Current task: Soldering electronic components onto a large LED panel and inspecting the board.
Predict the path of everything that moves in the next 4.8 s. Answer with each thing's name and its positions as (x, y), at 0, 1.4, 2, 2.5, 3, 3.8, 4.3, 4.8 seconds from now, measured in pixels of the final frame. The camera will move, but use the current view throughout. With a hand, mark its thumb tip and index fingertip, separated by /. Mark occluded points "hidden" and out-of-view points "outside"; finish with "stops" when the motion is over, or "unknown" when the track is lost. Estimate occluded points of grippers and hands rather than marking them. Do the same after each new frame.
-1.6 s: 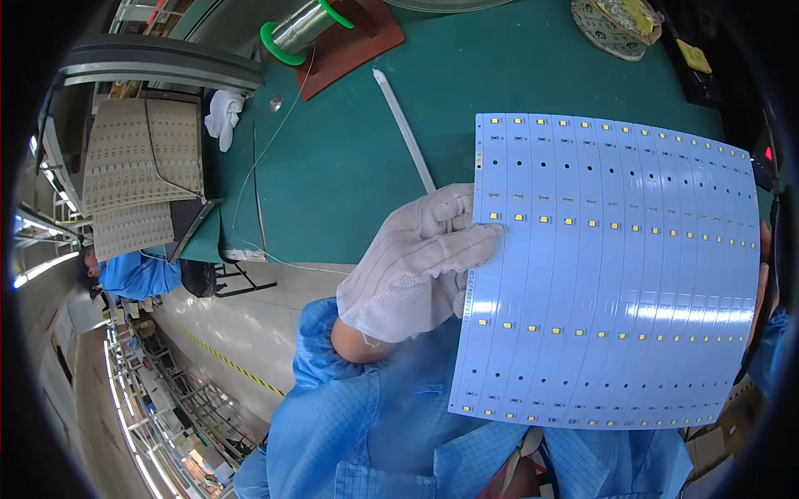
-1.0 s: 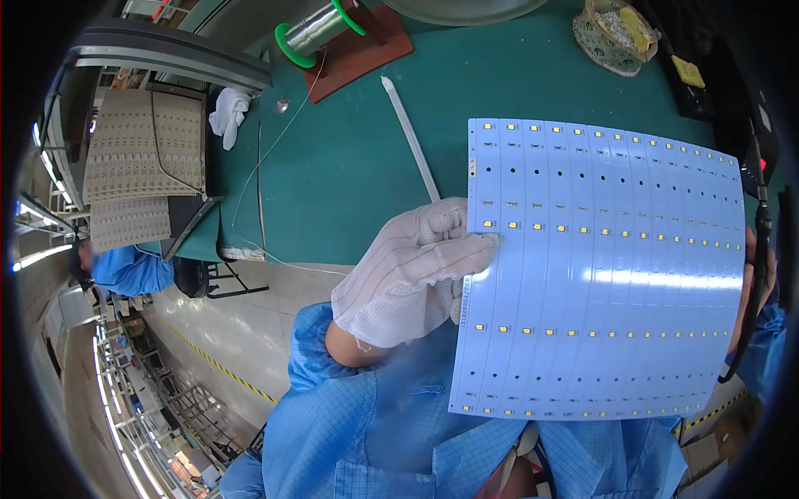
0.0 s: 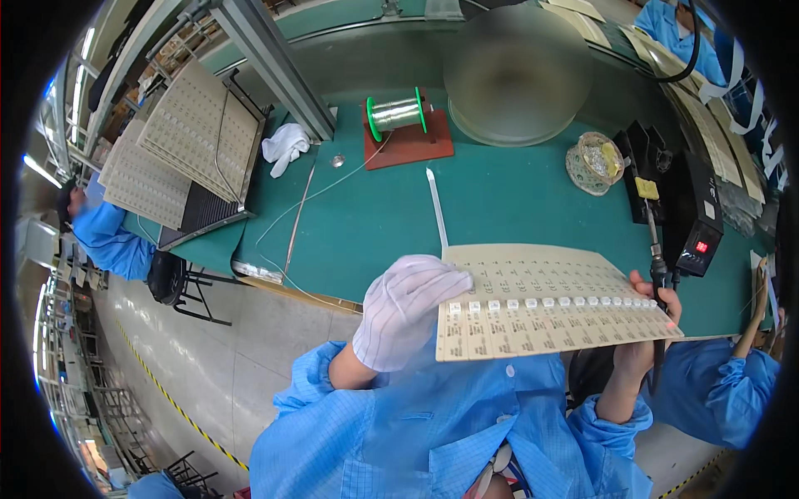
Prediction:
LED panel, white front and tan back: (549, 303) (527, 312) (351, 155) (395, 86) (369, 46) (361, 30) (354, 53) (341, 65)
black soldering iron: (658, 272) (652, 268) (629, 261) (619, 265) (615, 267) (611, 264) (610, 266) (629, 258)
left hand: (461, 317)/(462, 278) (443, 271)/(453, 235) (280, 279)/(290, 245) (293, 134)/(321, 143) (358, 25)/(358, 54) (337, 18)/(340, 28) (368, 47)/(377, 56) (432, 107)/(422, 129)
right hand: (652, 317)/(660, 285) (633, 318)/(651, 285) (625, 296)/(628, 272) (614, 290)/(615, 277) (607, 292)/(607, 282) (602, 292)/(602, 284) (602, 291)/(601, 284) (629, 285)/(634, 274)

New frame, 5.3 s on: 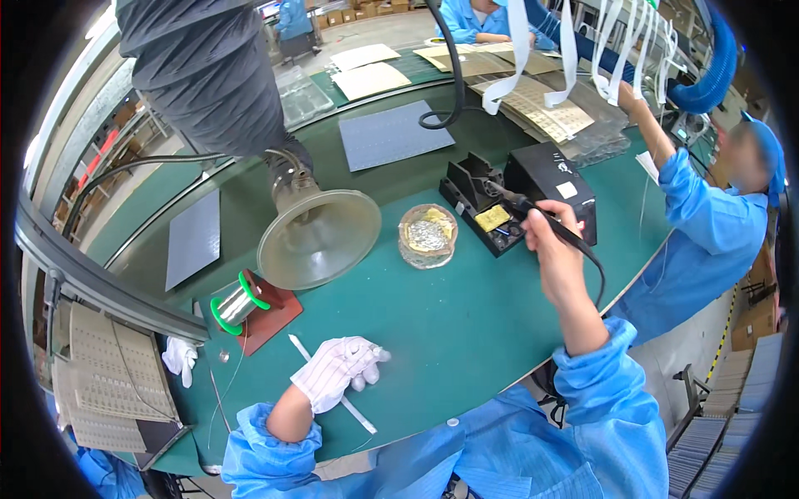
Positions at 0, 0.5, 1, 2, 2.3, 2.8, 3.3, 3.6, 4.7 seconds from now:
LED panel, white front and tan back: hidden hidden hidden (591, 99) (587, 107) (627, 204) (517, 360) (414, 351) (380, 362)
left hand: (376, 352)/(384, 361) (376, 347)/(381, 361) (361, 360)/(364, 372) (354, 419)/(350, 413) (355, 418)/(351, 412) (357, 423)/(355, 415) (433, 380)/(400, 339) (371, 394)/(360, 378) (321, 380)/(311, 379)
right hand: (534, 212)/(537, 204) (510, 208)/(508, 197) (565, 191)/(572, 211) (561, 123)/(561, 123) (599, 137)/(599, 138) (686, 286)/(694, 291) (645, 404)/(663, 391) (557, 400)/(568, 396) (478, 353)/(499, 359)

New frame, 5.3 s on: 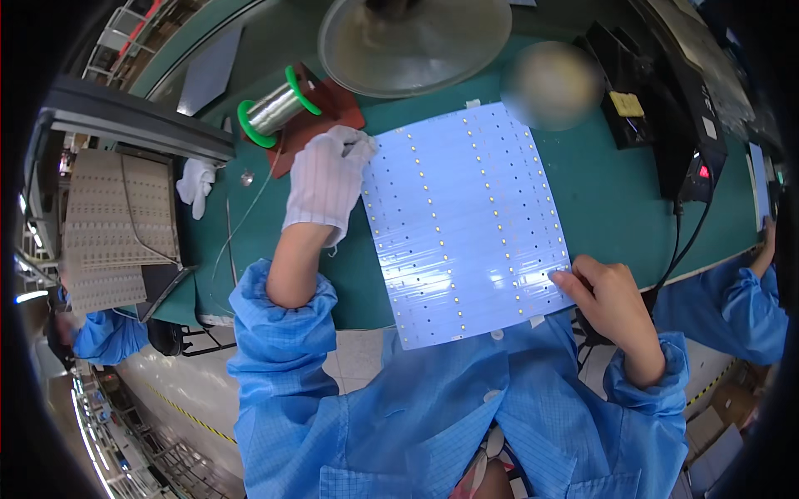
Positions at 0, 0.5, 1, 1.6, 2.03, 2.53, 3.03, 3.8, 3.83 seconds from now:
black soldering iron: (662, 106) (662, 106) hidden hidden hidden hidden hidden (657, 159) (652, 157)
LED panel, white front and tan back: (464, 222) (465, 229) (460, 230) (458, 229) (457, 230) (452, 238) stops
thin solder wire: (220, 257) (220, 257) (220, 257) (220, 257) (220, 257) (220, 257) (220, 257) (203, 277) (208, 273)
left hand: (370, 145)/(356, 144) (365, 159)/(350, 147) (470, 241)/(474, 169) (475, 263)/(474, 175) (481, 264)/(475, 177) (455, 247)/(435, 161) (354, 343)/(349, 307) (284, 286)/(286, 269) (292, 284)/(296, 267)
right hand: (559, 276)/(579, 283) (557, 290)/(576, 294) (560, 249)/(566, 224) (523, 212)/(514, 173) (514, 194)/(501, 153) (617, 166)/(613, 127) (679, 106)/(663, 89) (680, 173)/(666, 147) (660, 174)/(646, 146)

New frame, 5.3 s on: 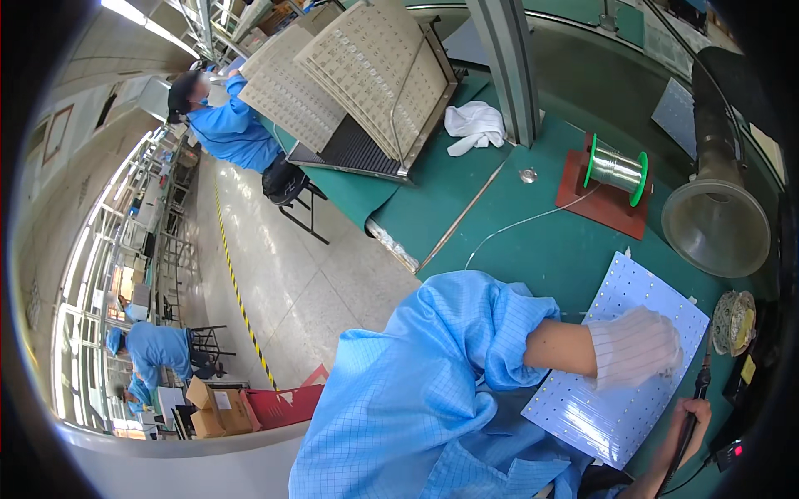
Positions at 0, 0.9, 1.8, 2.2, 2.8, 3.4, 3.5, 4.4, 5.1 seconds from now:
black soldering iron: (700, 384) (697, 384) (709, 391) (692, 367) (690, 363) (694, 363) (693, 363) (685, 374) (689, 377)
thin solder wire: (477, 249) (461, 222) (459, 220) (463, 217) (463, 215) (464, 213) (465, 213) (459, 211) (471, 212)
left hand: (649, 369)/(652, 362) (655, 319)/(667, 306) (651, 313)/(661, 303) (642, 314)/(660, 307) (647, 314)/(658, 299) (656, 307)/(660, 299) (659, 307)/(663, 297) (657, 310)/(668, 296) (658, 320)/(666, 305)
right hand: (680, 409)/(684, 409) (694, 408)/(703, 395) (695, 421)/(707, 409) (690, 390)/(698, 380) (690, 389)/(696, 376) (692, 388)/(699, 375) (691, 390)/(698, 377) (671, 399)/(690, 391) (689, 400)/(697, 390)

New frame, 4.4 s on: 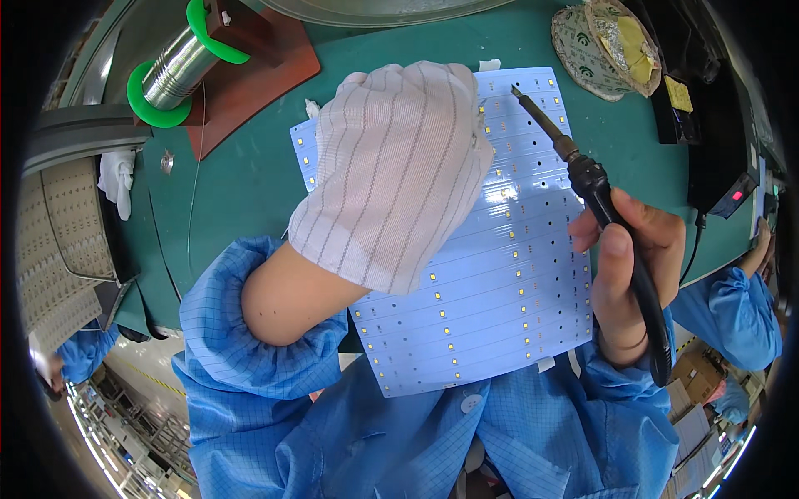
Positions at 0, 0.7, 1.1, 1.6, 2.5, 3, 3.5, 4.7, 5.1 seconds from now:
black soldering iron: (591, 181) (602, 181) (594, 176) (596, 182) (578, 206) (652, 137) (628, 222) (597, 193) (594, 206)
thin solder wire: (190, 235) (206, 217) (206, 217) (226, 198) (208, 216) (205, 225) (203, 225) (198, 231) (208, 223)
left hand: (454, 126)/(454, 92) (472, 134)/(465, 107) (469, 127)/(456, 101) (475, 126)/(461, 106) (464, 140)/(456, 111) (464, 146)/(474, 117) (442, 194)/(445, 165) (450, 157)/(449, 143) (469, 149)/(454, 128)
right hand: (593, 239)/(620, 198) (629, 222)/(632, 190) (629, 218)/(621, 184) (625, 225)/(619, 194) (560, 260)/(597, 227) (633, 179)/(643, 148) (659, 270)/(652, 221) (621, 235)/(619, 196) (612, 250)/(617, 211)

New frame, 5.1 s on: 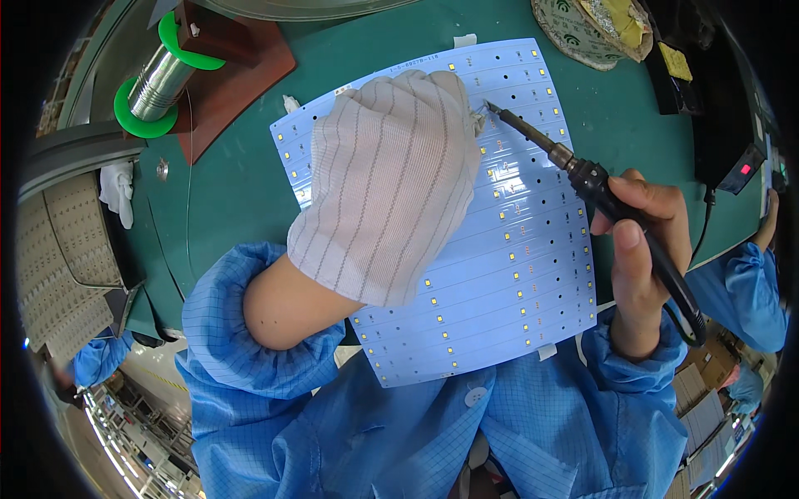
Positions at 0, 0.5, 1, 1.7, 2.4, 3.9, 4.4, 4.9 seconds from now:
black soldering iron: (589, 181) (565, 206) (598, 204) (624, 211) (590, 200) (584, 224) (648, 115) (631, 214)
thin solder wire: (187, 235) (184, 239) (186, 236) (179, 249) (190, 234) (192, 236) (199, 252) (200, 250)
left hand: (446, 131)/(427, 111) (431, 141)/(423, 128) (434, 141)/(429, 112) (441, 171)/(434, 145) (457, 159)/(445, 132) (449, 155)/(436, 146) (443, 164)/(441, 132) (442, 200)/(438, 175)
right hand: (613, 229)/(615, 185) (552, 265)/(593, 219) (588, 262)/(625, 220) (638, 270)/(650, 221) (608, 249)/(616, 207) (560, 277)/(604, 239) (635, 159)/(643, 121) (646, 273)/(658, 216)

